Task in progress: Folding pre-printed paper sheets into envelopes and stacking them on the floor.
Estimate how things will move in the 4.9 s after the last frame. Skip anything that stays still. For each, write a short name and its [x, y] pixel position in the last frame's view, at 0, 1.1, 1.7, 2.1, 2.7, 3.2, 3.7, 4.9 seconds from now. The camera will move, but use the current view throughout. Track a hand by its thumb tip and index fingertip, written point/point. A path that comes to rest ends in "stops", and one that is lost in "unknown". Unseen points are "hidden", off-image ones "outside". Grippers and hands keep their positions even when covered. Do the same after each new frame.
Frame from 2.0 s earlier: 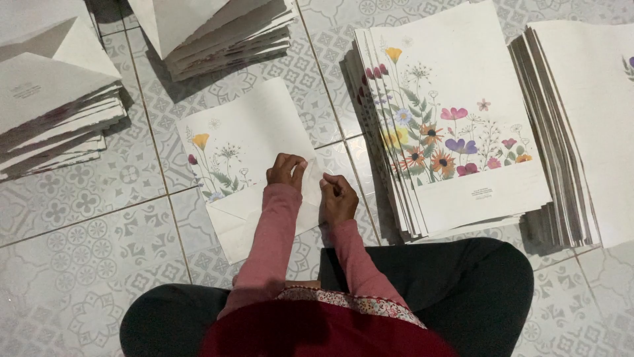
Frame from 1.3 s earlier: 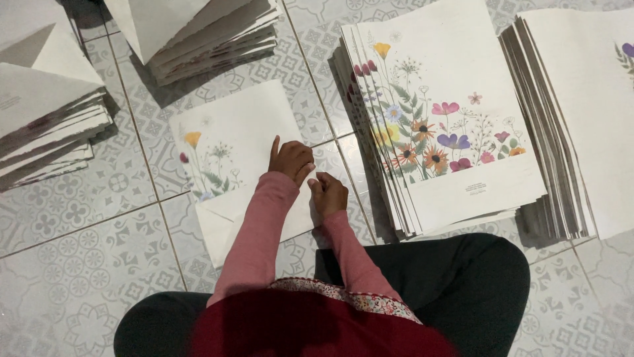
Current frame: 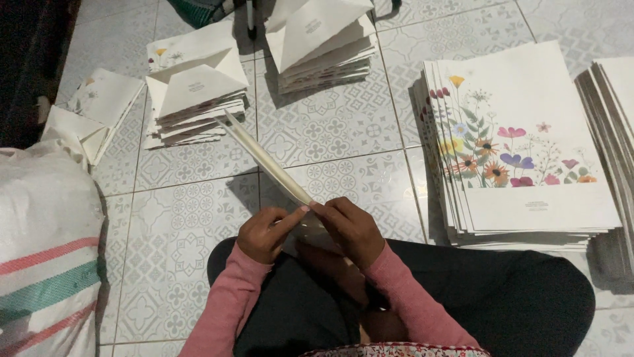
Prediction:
white floral paper bag: [275, 177] [269, 193] [265, 204] [274, 197] [288, 205] [291, 202] [288, 201] [279, 206]
left hand: [291, 220]/[305, 210] [306, 217]/[319, 210] [315, 215]/[317, 218] [309, 215]/[308, 201] [285, 205]/[287, 192] [292, 198]/[300, 193] [306, 206]/[305, 197] [311, 210]/[313, 206]
right hand: [321, 212]/[311, 207] [320, 210]/[326, 211] [323, 213]/[330, 215] [344, 208]/[343, 204] [369, 206]/[354, 188] [369, 190]/[365, 175] [350, 196]/[347, 193] [330, 203]/[335, 204]

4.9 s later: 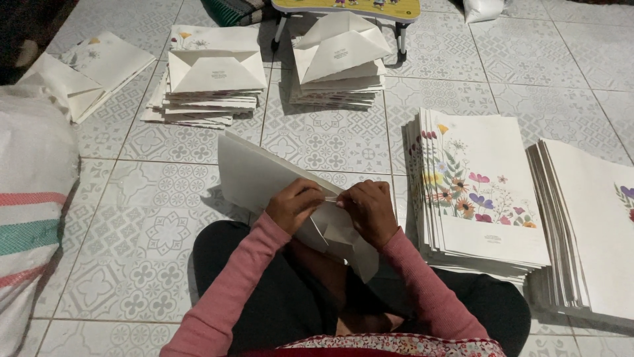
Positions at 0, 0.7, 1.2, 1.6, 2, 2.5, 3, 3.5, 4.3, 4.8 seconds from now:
white floral paper bag: [291, 192] [286, 193] [293, 197] [293, 200] [290, 200] [290, 201] [290, 200] [289, 202] [346, 179] [339, 171]
left hand: [320, 202]/[323, 198] [326, 200]/[325, 200] [327, 210]/[330, 203] [332, 209]/[336, 200] [328, 206]/[332, 196] [334, 205]/[334, 200] [335, 207]/[337, 204] [335, 205]/[339, 202] [317, 200]/[314, 191] [324, 209]/[325, 195]
right hand: [338, 199]/[342, 201] [342, 211]/[340, 200] [344, 211]/[346, 204] [346, 209]/[349, 204] [344, 213]/[343, 200] [343, 209]/[344, 208] [346, 207]/[345, 208] [342, 205]/[343, 199] [388, 205]/[393, 203] [395, 212]/[372, 188]

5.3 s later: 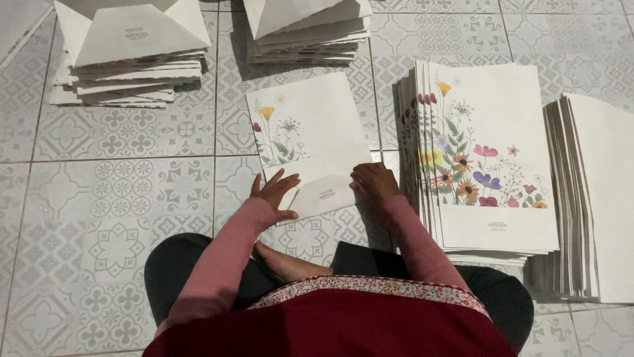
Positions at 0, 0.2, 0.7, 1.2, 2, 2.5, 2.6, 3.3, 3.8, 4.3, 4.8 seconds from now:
white floral paper bag: [311, 147] [308, 144] [304, 137] [302, 157] outside [151, 18] [146, 22] [115, 2] stops
left hand: [299, 215]/[299, 182] [299, 200]/[307, 180] [307, 192]/[296, 169] [290, 205]/[260, 174] [145, 52]/[117, 10] [87, 22]/[65, 16] [107, 45]/[71, 34] [60, 56]/[24, 69] [65, 86]/[34, 100] [223, 196]/[221, 184] [254, 221]/[260, 205]
right hand: [354, 184]/[352, 173] [351, 184]/[348, 164] [341, 174]/[358, 153] [331, 182]/[363, 161] outside [184, 30]/[199, 1] [176, 32]/[187, 1] [145, 50]/[174, 12] [189, 29]/[207, 12] [445, 230]/[462, 182] [440, 228]/[438, 195]

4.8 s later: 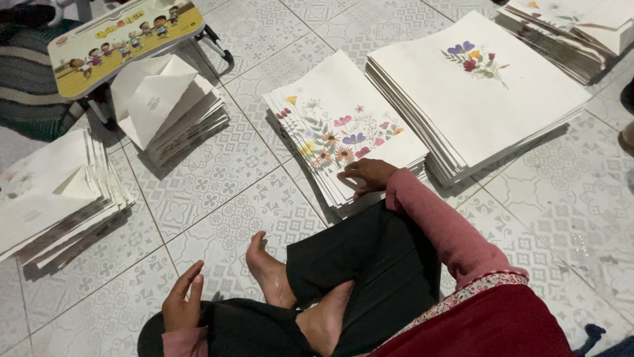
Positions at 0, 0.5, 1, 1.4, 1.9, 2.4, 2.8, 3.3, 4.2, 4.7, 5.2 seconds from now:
white floral paper bag: [351, 124] [302, 93] [254, 147] [238, 155] [230, 154] [252, 164] [250, 160] [256, 148] [242, 148] [242, 150] [236, 143]
left hand: [199, 277]/[199, 264] [235, 200]/[190, 159] [252, 221]/[196, 141] [236, 213]/[194, 166] [192, 222]/[185, 210] [200, 241]/[185, 232] [192, 226]/[179, 220] [222, 235]/[214, 210] [221, 227]/[217, 222] [212, 227]/[203, 232] [204, 232]/[194, 232]
right hand: [355, 198]/[338, 175] [243, 39]/[242, 35] [190, 58]/[201, 59] [104, 108]/[85, 65] [234, 176]/[227, 179] [287, 217]/[282, 220] [259, 203]/[280, 199] [271, 183]/[217, 171] [268, 214]/[244, 203] [258, 204]/[244, 205] [247, 210]/[232, 213]

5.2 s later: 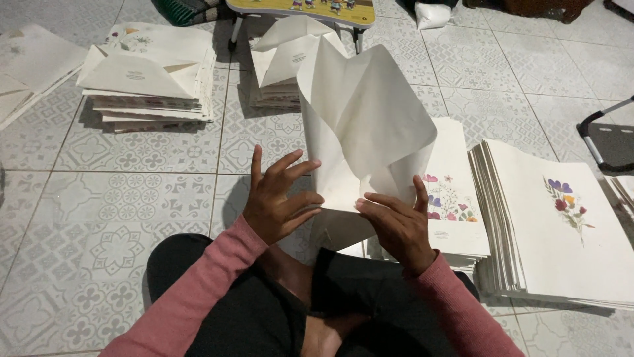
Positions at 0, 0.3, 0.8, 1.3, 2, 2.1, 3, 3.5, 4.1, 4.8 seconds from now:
white floral paper bag: [362, 144] [365, 144] [381, 148] [360, 145] [365, 137] [367, 138] [361, 137] [365, 126] stops
left hand: [324, 206]/[318, 201] [323, 203]/[316, 205] [340, 203]/[331, 206] [325, 191]/[320, 193] [365, 204]/[371, 206] [362, 203]/[372, 205] [364, 199]/[362, 198] [360, 194]/[352, 192] [351, 187]/[348, 192] [352, 186]/[349, 192]
right hand: [364, 212]/[355, 206] [351, 211]/[349, 202] [342, 214]/[339, 205] [415, 185]/[409, 157] [411, 175]/[404, 155] [411, 175]/[403, 155] [402, 178]/[399, 161] [402, 176]/[394, 154] [398, 172]/[397, 164] [374, 179]/[378, 177]

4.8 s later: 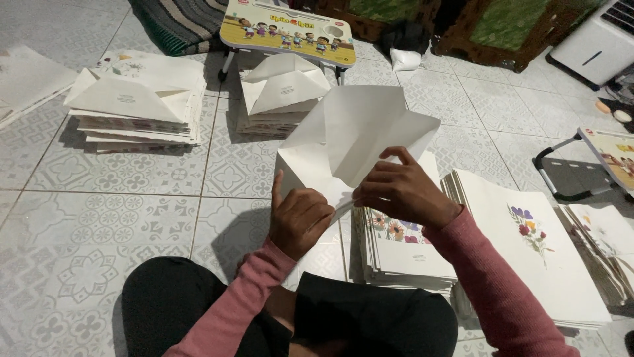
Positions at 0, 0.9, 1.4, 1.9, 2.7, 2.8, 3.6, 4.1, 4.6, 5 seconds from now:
white floral paper bag: [349, 154] [350, 179] [373, 243] [367, 262] [349, 249] [354, 248] [338, 190] [372, 197] [356, 198] [355, 208]
left hand: [335, 207]/[332, 213] [297, 177]/[266, 151] [328, 221]/[340, 215] [340, 236]/[350, 227] [327, 195]/[329, 193] [328, 182]/[330, 184] [342, 199]/[347, 182] [330, 197]/[333, 193] [314, 237]/[307, 220] [310, 229]/[300, 216]
right hand: [354, 200]/[358, 199] [387, 213]/[391, 219] [392, 227]/[391, 192] [390, 218]/[388, 216] [382, 197]/[379, 197] [388, 192]/[382, 188] [351, 220]/[355, 157] [395, 225]/[384, 212] [389, 258]/[355, 246] [393, 249]/[398, 251]

